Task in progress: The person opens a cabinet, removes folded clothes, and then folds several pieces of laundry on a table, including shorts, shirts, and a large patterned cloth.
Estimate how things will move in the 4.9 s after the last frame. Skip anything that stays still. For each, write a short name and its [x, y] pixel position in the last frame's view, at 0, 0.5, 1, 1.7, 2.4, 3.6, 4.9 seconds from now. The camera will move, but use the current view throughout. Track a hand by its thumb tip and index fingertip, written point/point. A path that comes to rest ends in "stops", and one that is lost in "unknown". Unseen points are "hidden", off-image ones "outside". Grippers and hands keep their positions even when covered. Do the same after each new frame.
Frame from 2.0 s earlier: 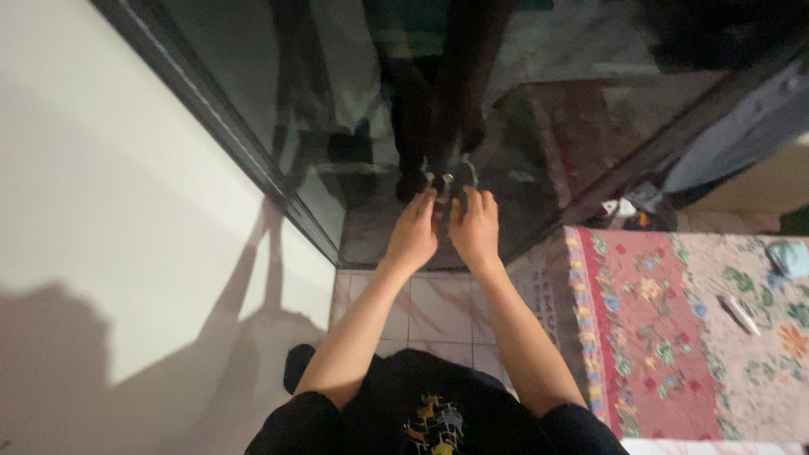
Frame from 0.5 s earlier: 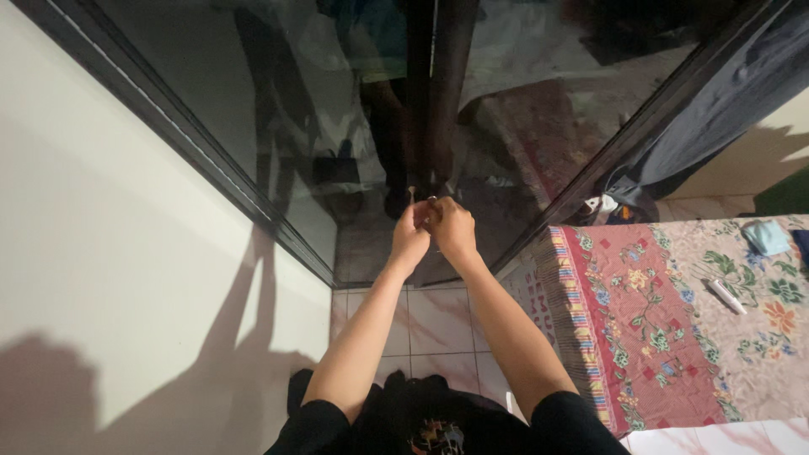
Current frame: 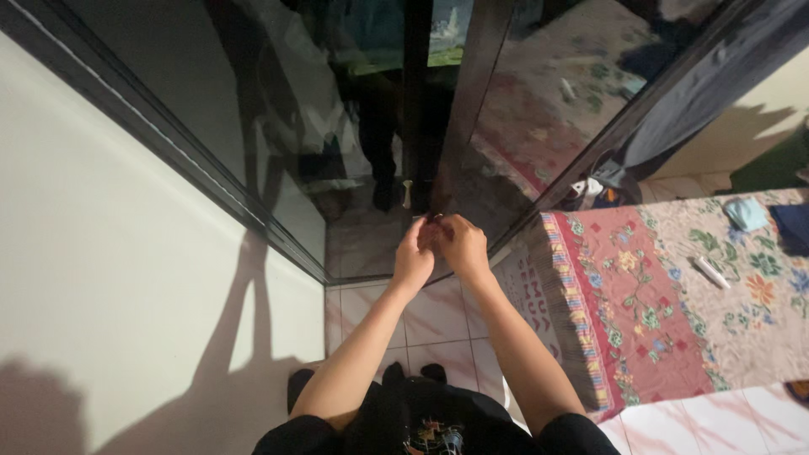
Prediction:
dark glass cabinet door: [556, 107] [577, 145] [678, 170] [705, 144] stops
dark glass cabinet door: [278, 114] [278, 114] [278, 114] [278, 114] [308, 115] [155, 264] [78, 275]
stack of folded denim shorts: hidden hidden [442, 12] [442, 12] [442, 12] [442, 12] outside
left hand: [428, 243]/[425, 216] [453, 285]/[457, 268] [560, 329]/[567, 316] [455, 236]/[448, 216] [420, 171]/[397, 146] [215, 402]/[160, 432] [376, 3]/[329, 27]
right hand: [441, 232]/[443, 221] [470, 272]/[482, 269] [578, 356]/[588, 333] [484, 261]/[481, 248] [421, 167]/[421, 159] [281, 377]/[257, 360] outside/[504, 13]

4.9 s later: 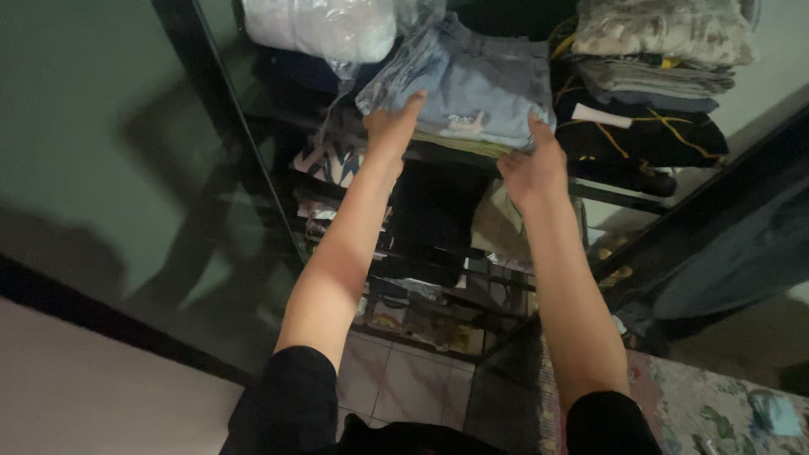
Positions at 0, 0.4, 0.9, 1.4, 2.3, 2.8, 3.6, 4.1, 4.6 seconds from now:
stack of folded denim shorts: [465, 88] [467, 83] [473, 76] [465, 92] [415, 198] [398, 364] outside outside [646, 417]
left hand: [426, 92]/[392, 100] [421, 83]/[397, 99] [431, 63]/[410, 72] [417, 81]/[388, 93] [314, 203]/[345, 183] [283, 356]/[316, 337] outside outside [613, 415]/[607, 414]
right hand: [536, 117]/[534, 132] [527, 109]/[529, 128] [532, 94]/[524, 97] [537, 126]/[512, 139] [510, 232]/[489, 216] [492, 413]/[472, 358] outside outside outside/[697, 435]

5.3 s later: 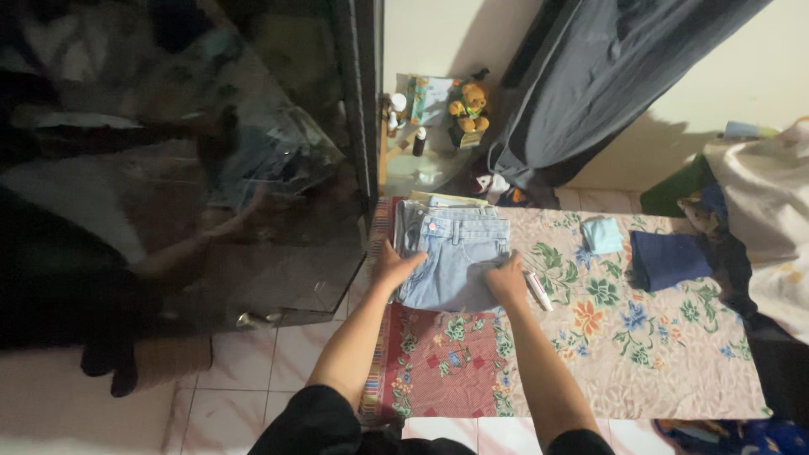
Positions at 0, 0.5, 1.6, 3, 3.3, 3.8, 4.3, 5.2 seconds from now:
left hand: [424, 259]/[391, 241] [373, 368]/[346, 340] outside/[33, 435] outside outside outside outside outside
right hand: [491, 270]/[508, 254] [428, 343]/[463, 319] outside/[135, 434] outside outside outside outside outside

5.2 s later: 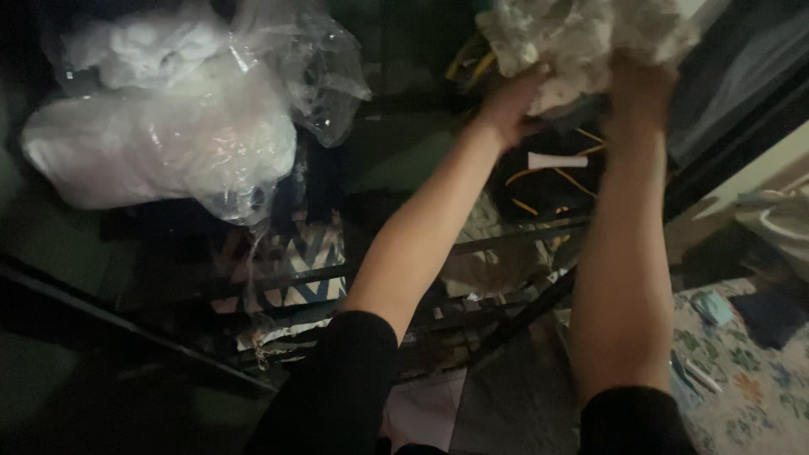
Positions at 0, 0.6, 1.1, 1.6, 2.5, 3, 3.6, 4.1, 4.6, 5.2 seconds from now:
stack of beige patterned and grey clothes: [582, 44] [553, 98] stops
white clothes in clear plastic bag: [171, 133] [171, 133] [171, 133] [199, 138] [194, 126] [192, 127] [195, 128] [194, 129] [195, 121] [185, 148]
left hand: [546, 68]/[547, 70] [524, 115]/[495, 103] [249, 224]/[174, 174] [252, 204]/[190, 151] [191, 200]/[26, 173] [211, 203]/[75, 168] [204, 187]/[138, 127] [208, 190]/[137, 130] [196, 168]/[174, 112] [225, 217]/[158, 153]
right hand: [622, 52]/[636, 45] [649, 103]/[733, 91] [307, 178]/[336, 158] [283, 172]/[301, 163] [281, 153]/[294, 151] [278, 158]/[285, 158] [278, 162]/[279, 169] [303, 177]/[325, 173] [292, 168]/[291, 168] [308, 169]/[331, 159]

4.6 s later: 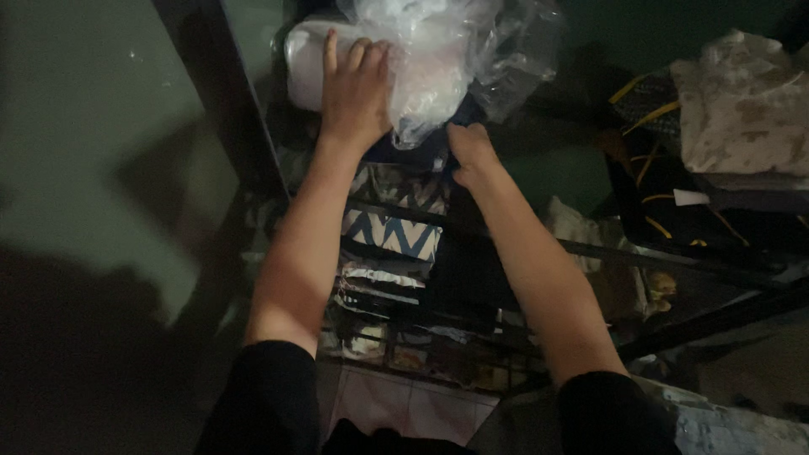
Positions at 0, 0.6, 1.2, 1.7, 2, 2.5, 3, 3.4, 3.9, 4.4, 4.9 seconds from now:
white clothes in clear plastic bag: [386, 66] [381, 79] [372, 107] [372, 107] [372, 107] hidden hidden hidden hidden hidden hidden
left hand: [379, 98]/[383, 49] [389, 142]/[378, 68] [446, 305]/[448, 274] [464, 389]/[461, 348] outside/[485, 449] outside outside outside outside outside outside
right hand: [445, 126]/[439, 128] [459, 129]/[476, 130] [500, 283]/[492, 279] [488, 409]/[512, 381] outside outside outside outside outside outside outside

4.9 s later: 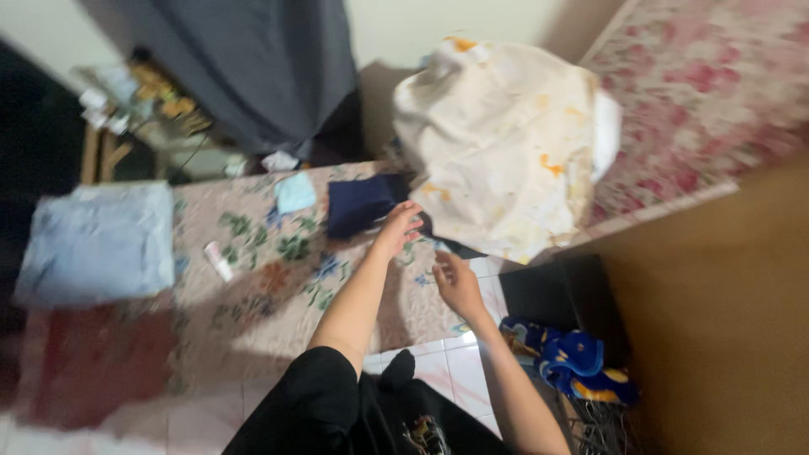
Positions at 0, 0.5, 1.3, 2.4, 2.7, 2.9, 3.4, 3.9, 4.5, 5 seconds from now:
folded navy garment: [364, 205] [364, 205] [360, 187] [360, 247] [364, 241] stops
small folded light blue cloth: [295, 192] [295, 192] [295, 192] [295, 192] [295, 192] [296, 192] [298, 191] [297, 252] [164, 326] [126, 333]
left hand: [415, 208]/[412, 203] [328, 219]/[318, 222] [350, 206]/[349, 209] [315, 296]/[302, 293] [276, 259]/[269, 260] [273, 228]/[267, 232] [282, 204]/[277, 207] [291, 246]/[294, 241] [144, 336]/[146, 333] [108, 339]/[91, 332]
right hand: [435, 268]/[438, 252] [391, 205]/[398, 205] [385, 201]/[382, 198] [375, 224]/[395, 206] [319, 205]/[328, 196] [304, 182]/[324, 180] [297, 189]/[302, 185] [294, 249]/[295, 244] [170, 326]/[184, 321] [139, 322]/[157, 310]

